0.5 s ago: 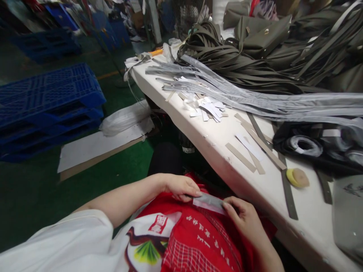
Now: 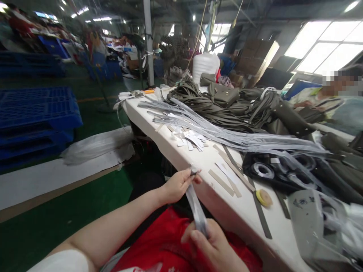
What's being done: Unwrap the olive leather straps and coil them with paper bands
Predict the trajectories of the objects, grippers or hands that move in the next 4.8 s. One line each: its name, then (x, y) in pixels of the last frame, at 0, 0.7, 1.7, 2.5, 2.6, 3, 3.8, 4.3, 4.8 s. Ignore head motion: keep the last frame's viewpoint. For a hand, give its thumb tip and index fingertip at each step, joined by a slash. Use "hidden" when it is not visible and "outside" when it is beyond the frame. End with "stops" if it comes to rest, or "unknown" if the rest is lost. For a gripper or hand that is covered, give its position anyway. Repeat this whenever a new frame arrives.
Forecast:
olive strap in translucent sleeve: (196, 204) (176, 199) (195, 203) (197, 194) (193, 197) (180, 185) (195, 198) (187, 250) (184, 246)
white and tan paper band: (221, 183) (221, 183) (221, 183) (221, 183) (221, 183) (221, 183) (221, 183) (221, 183) (218, 175)
left hand: (200, 178)/(203, 182) (180, 172)/(187, 168) (194, 205)/(189, 210) (191, 195)/(187, 211) (189, 187)/(191, 216) (179, 174)/(191, 174) (191, 178)/(203, 197) (199, 229)/(203, 233) (198, 229)/(198, 241)
right hand: (191, 229)/(184, 243) (167, 243)/(167, 258) (205, 205)/(203, 214) (212, 197)/(212, 193) (209, 199)/(210, 184) (173, 229)/(174, 242) (199, 200)/(194, 202) (190, 239)/(194, 247) (224, 183)/(224, 184)

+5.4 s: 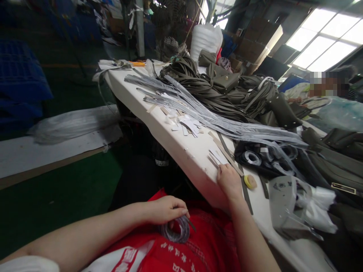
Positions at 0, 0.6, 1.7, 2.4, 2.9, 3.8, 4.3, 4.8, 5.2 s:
olive strap in translucent sleeve: (176, 228) (174, 227) (177, 232) (180, 222) (181, 225) (185, 212) (203, 220) (205, 226) (205, 218)
white and tan paper band: (214, 163) (186, 229) (188, 223) (189, 211) (184, 217) (193, 206) (211, 219) (216, 228) (214, 222)
small piece of clear tape: hidden hidden hidden hidden hidden hidden hidden (319, 234) (294, 241)
left hand: (190, 214)/(188, 221) (188, 208)/(187, 217) (192, 226)/(186, 224) (187, 214)/(184, 215) (186, 219)/(185, 208) (197, 202)/(196, 200) (204, 215)/(201, 209) (205, 219)/(203, 214) (206, 216)/(203, 210)
right hand: (221, 169)/(219, 170) (201, 232)/(210, 245) (192, 215)/(193, 220) (189, 205)/(187, 208) (188, 215)/(187, 213) (196, 221)/(192, 202) (341, 239)/(329, 234) (324, 242)/(319, 243) (292, 237)/(287, 241)

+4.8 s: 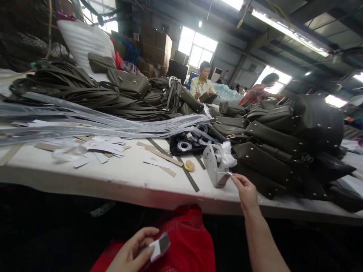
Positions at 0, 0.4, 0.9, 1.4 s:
olive strap in translucent sleeve: (161, 246) (156, 240) (139, 233) (143, 233)
white and tan paper band: (155, 250) (152, 245) (140, 236) (143, 234)
small piece of clear tape: (229, 174) (222, 189) (143, 237) (145, 235)
left hand: (154, 243)/(157, 235) (153, 239)/(155, 230) (140, 238)/(141, 225) (141, 234)/(145, 227)
right hand: (231, 177)/(232, 178) (219, 189)/(220, 192) (146, 241)/(152, 248) (144, 240)/(153, 247)

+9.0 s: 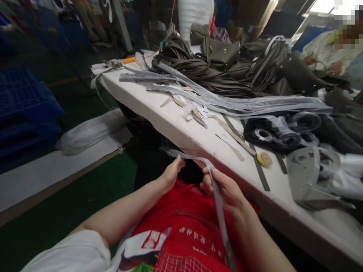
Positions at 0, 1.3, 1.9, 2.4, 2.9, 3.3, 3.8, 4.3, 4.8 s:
olive strap in translucent sleeve: (209, 168) (207, 219) (224, 239) (213, 211) (201, 190) (194, 165) (208, 166) (172, 160) (205, 170)
left hand: (183, 159)/(193, 167) (200, 219)/(194, 233) (206, 239)/(203, 248) (204, 210)/(195, 223) (199, 187)/(195, 204) (199, 144)/(206, 142) (207, 171)/(208, 182) (173, 145)/(180, 134) (197, 164)/(203, 186)
right hand: (211, 173)/(205, 174) (216, 226)/(215, 226) unknown

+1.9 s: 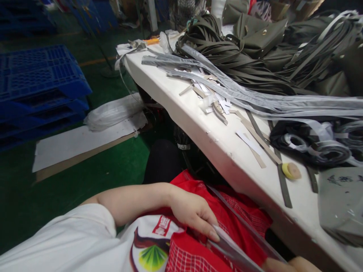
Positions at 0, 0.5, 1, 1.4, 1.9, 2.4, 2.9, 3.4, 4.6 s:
olive strap in translucent sleeve: (233, 249) (223, 215) (212, 190) (209, 163) (226, 167) (188, 154) (222, 171) (211, 175) (210, 167)
left hand: (212, 243)/(208, 251) (215, 214)/(202, 223) (212, 188)/(204, 202) (220, 142)/(227, 140) (225, 173)/(222, 184) (193, 139)/(200, 127) (216, 164)/(217, 188) (209, 179)/(206, 175) (214, 153)/(219, 170)

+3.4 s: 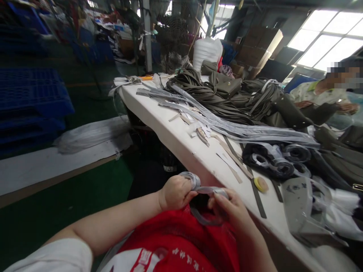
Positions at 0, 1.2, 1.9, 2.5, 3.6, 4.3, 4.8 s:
olive strap in translucent sleeve: (199, 189) (197, 182) (192, 184) (204, 205) (194, 226) stops
white and tan paper band: hidden hidden hidden hidden (227, 158) (249, 154) (261, 165)
white paper strip: (227, 161) (227, 161) (227, 161) (227, 161) (224, 157) (239, 189) (239, 189)
left hand: (197, 192)/(194, 191) (199, 167)/(204, 183) (199, 166)/(198, 188) (211, 193)/(211, 178) (206, 212)/(202, 218) (204, 210)/(202, 218) (206, 208)/(203, 219)
right hand: (212, 195)/(206, 207) (197, 192)/(193, 190) (212, 180)/(210, 192) (204, 202)/(206, 203) (230, 164)/(231, 162) (251, 161)/(249, 159) (265, 173)/(269, 163)

